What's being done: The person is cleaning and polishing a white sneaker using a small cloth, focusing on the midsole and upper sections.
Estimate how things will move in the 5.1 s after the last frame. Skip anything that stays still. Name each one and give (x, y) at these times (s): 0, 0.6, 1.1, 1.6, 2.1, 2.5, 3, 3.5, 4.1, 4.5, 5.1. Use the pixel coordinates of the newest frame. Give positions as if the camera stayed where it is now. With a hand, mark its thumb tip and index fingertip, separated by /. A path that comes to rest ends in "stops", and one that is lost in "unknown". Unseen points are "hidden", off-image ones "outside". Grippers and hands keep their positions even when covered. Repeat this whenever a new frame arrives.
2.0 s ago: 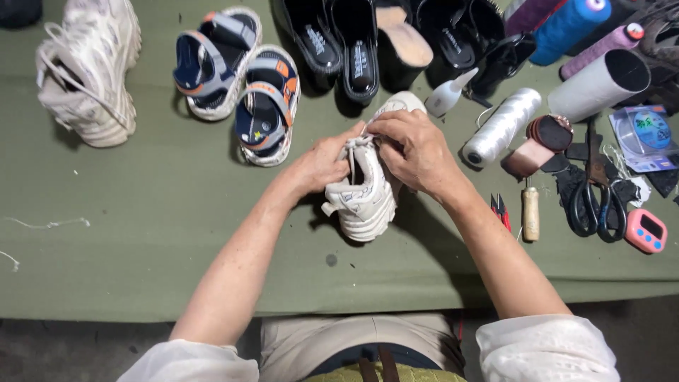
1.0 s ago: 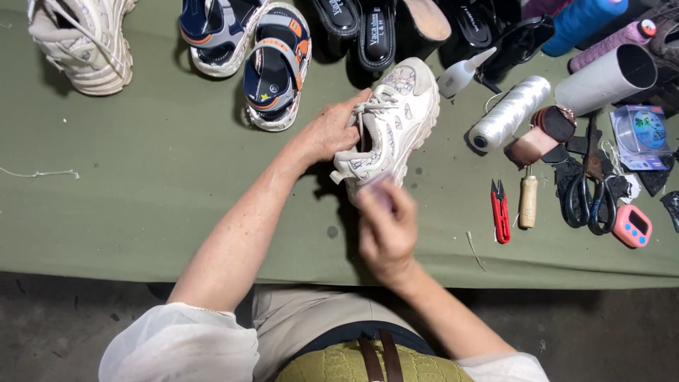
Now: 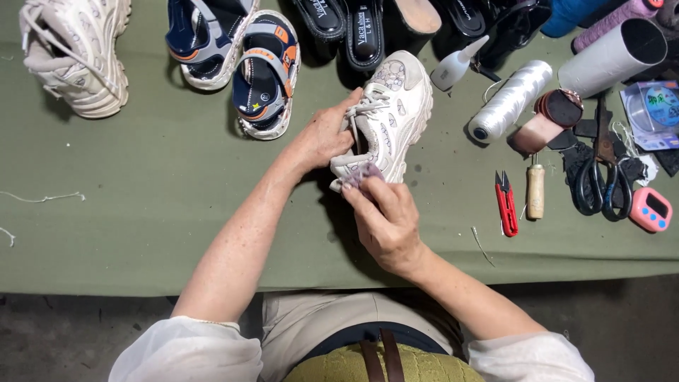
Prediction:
white chunky sneaker: (387, 119) (382, 130) (383, 127) (415, 145) (416, 151) (404, 137) (406, 140) (402, 129) (401, 120) (394, 118) (394, 115)
small mauve cloth: (363, 176) (417, 118) (410, 161) (479, 86) (500, 93) (478, 84) (483, 82) (423, 127) (381, 187) (401, 123) (394, 131)
left hand: (352, 132)/(361, 89) (351, 132)/(362, 89) (351, 132)/(359, 89) (370, 166)/(409, 107) (387, 118)/(410, 90) (391, 137)/(402, 125) (401, 144)/(397, 89) (389, 134)/(391, 86) (382, 125)/(383, 80) (379, 125)/(378, 79) (378, 119)/(379, 78)
right hand: (360, 195)/(345, 190) (421, 128)/(423, 110) (416, 176)/(413, 156) (471, 86)/(482, 61) (484, 61)/(505, 38) (468, 63)/(482, 35) (481, 79)/(487, 47) (427, 133)/(410, 115) (387, 193)/(374, 178) (409, 131)/(399, 110) (399, 136)/(396, 118)

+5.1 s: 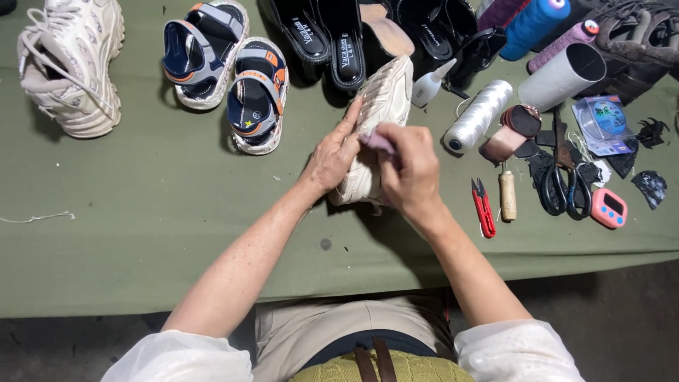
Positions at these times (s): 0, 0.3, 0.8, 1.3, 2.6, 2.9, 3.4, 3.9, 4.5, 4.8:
white chunky sneaker: (377, 127) (377, 125) (381, 120) (357, 91) (347, 86) (353, 97) (356, 111) (322, 85) (319, 75) (325, 79)
small mauve cloth: (378, 141) (373, 202) (354, 218) (362, 184) (376, 170) (372, 194) (452, 79) (341, 214) (334, 192) (354, 187)
left hand: (362, 130)/(362, 95) (359, 128)/(355, 93) (361, 125)/(357, 87) (342, 117)/(324, 75) (304, 92)/(374, 109) (314, 89)/(368, 118) (324, 100)/(366, 140) (336, 108)/(374, 90) (292, 91)/(315, 68) (310, 97)/(276, 55)
right hand: (382, 146)/(379, 129) (373, 203)/(364, 192) (360, 219)/(351, 208) (348, 207)/(344, 193) (380, 165)/(372, 146) (372, 196)/(365, 177) (458, 80)/(462, 49) (356, 225)/(341, 199) (344, 211)/(335, 189) (362, 192)/(357, 178)

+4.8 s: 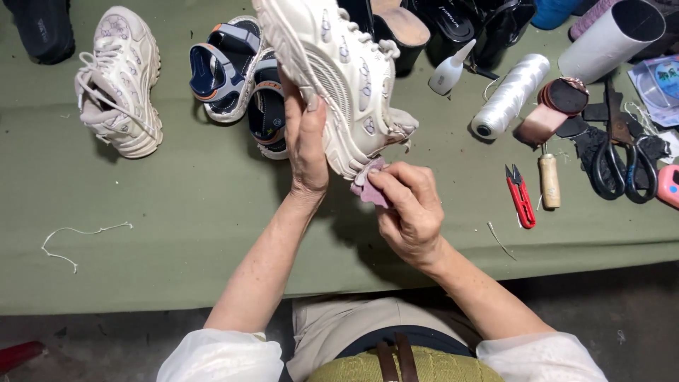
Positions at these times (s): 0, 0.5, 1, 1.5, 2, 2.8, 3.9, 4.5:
white chunky sneaker: (334, 80) (358, 68) (367, 76) (367, 69) (374, 63) (380, 72) (374, 64) (373, 65)
small mauve cloth: (370, 184) (360, 77) (373, 185) (373, 175) (414, 125) (432, 72) (399, 168) (397, 103)
left hand: (320, 99)/(287, 62) (346, 125)/(325, 65) (354, 116)/(320, 66) (354, 118)/(319, 65) (366, 128)/(335, 73) (377, 132)/(349, 77) (369, 128)/(343, 77) (364, 126)/(326, 69)
right hand: (379, 187)/(372, 175) (376, 72)/(369, 58) (386, 185)/(375, 171) (368, 173)/(370, 145) (409, 106)/(426, 87) (430, 38)/(433, 23) (388, 161)/(382, 149) (404, 114)/(399, 96)

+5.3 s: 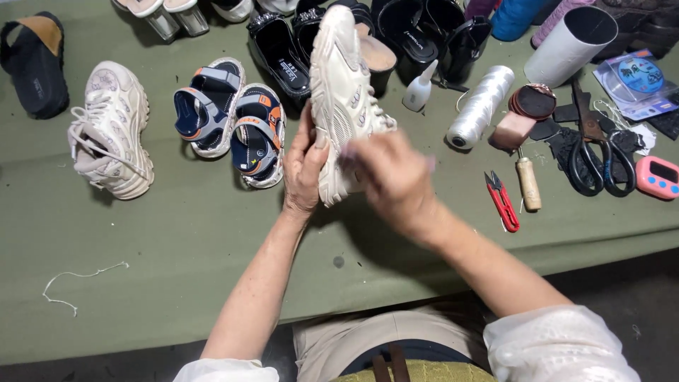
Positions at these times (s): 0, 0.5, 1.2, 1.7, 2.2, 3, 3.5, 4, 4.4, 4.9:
white chunky sneaker: (345, 104) (348, 105) (326, 112) (313, 111) (314, 115) (301, 112) (293, 103) (272, 106) (256, 105) (265, 103)
small mauve cloth: (352, 155) (389, 76) (411, 99) (355, 194) (358, 139) (366, 125) (356, 198) (350, 200) (329, 187) (355, 182)
left hand: (325, 134)/(308, 99) (325, 143)/(323, 112) (285, 136)/(355, 141) (276, 133)/(347, 138) (276, 132)/(347, 134) (274, 128)/(347, 133) (278, 107)/(336, 113) (254, 126)/(292, 105) (246, 128)/(254, 101) (266, 136)/(238, 118)
right hand: (354, 156)/(348, 145) (388, 70)/(382, 50) (388, 78)/(399, 52) (347, 194)/(336, 179) (351, 136)/(345, 123) (355, 121)/(355, 104) (351, 199)/(343, 180) (347, 198)/(342, 182) (329, 191)/(326, 177) (365, 185)/(356, 174)

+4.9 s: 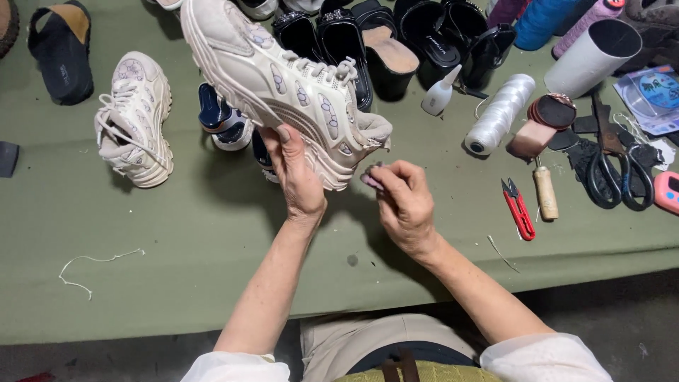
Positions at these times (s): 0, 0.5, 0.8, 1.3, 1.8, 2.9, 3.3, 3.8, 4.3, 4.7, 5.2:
white chunky sneaker: (286, 95) (297, 88) (289, 90) (290, 94) (311, 99) (346, 159) (386, 182) (381, 137) (386, 167) (388, 174) (383, 179)
small mauve cloth: (372, 178) (342, 188) (351, 179) (380, 163) (391, 171) (413, 34) (393, 87) (423, 183) (428, 210) stops
child's navy, grey and orange sandal: (225, 111) (225, 111) (225, 111) (225, 111) (225, 111) (225, 111) (225, 111) (225, 111) (225, 111) (225, 111) (244, 63)
child's navy, grey and orange sandal with star: (263, 152) (263, 152) (263, 152) (263, 152) (263, 152) (263, 152) (263, 152) (263, 152) (263, 152) (263, 152) (279, 116)
left hand: (287, 128)/(258, 110) (300, 118)/(252, 94) (283, 120)/(256, 99) (272, 117)/(275, 89) (285, 105)/(325, 95) (331, 178)/(359, 173) (351, 183)/(370, 176) (358, 145)/(370, 141) (404, 232)/(354, 150) (263, 138)/(216, 103) (255, 110)/(248, 85)
right hand: (382, 182)/(374, 170) (349, 191)/(341, 178) (357, 182)/(351, 173) (387, 166)/(382, 156) (385, 167)/(391, 151) (400, 1)/outside (391, 81)/(370, 101) (405, 140)/(387, 114) (412, 170)/(395, 164) (409, 168)/(394, 155) (407, 165)/(392, 158)

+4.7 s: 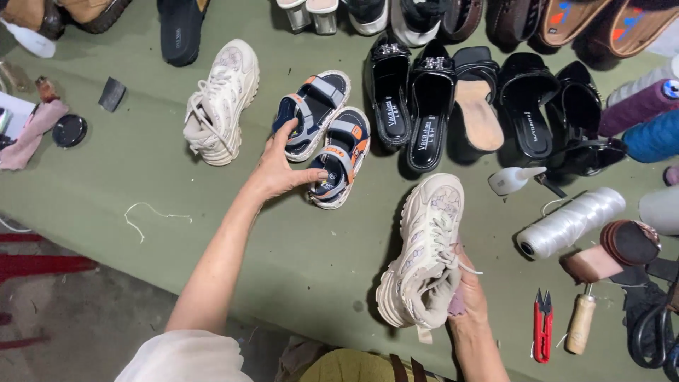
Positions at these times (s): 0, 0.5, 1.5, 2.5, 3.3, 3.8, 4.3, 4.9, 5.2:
white chunky sneaker: (424, 253) (419, 253) (325, 181) (283, 87) (285, 99) stops
white chunky sneaker: (221, 102) (221, 102) (221, 102) (221, 102) (221, 102) (224, 102) (206, 152) (418, 214) (416, 219)
small mauve cloth: (457, 303) (453, 299) (388, 242) (402, 308) (413, 319) (408, 326) (417, 297) (490, 230) (467, 174)
child's navy, grey and orange sandal: (313, 115) (334, 89) stops
child's navy, grey and orange sandal with star: (338, 157) (347, 145) stops
left hand: (323, 174)/(295, 121) (327, 136)/(330, 110) (286, 215)/(304, 226) (302, 141)/(257, 105) (252, 135)/(189, 97) (210, 122)/(196, 114) (181, 197)/(243, 148) (395, 245)/(384, 210) (403, 239)/(382, 211)
right hand: (448, 249)/(439, 227) (448, 245)/(436, 229) (392, 209)/(392, 184) (405, 264)/(393, 270) (422, 271)/(415, 284) (413, 275)/(402, 286) (441, 265)/(413, 265) (488, 209)/(505, 196) (460, 173)/(460, 165)

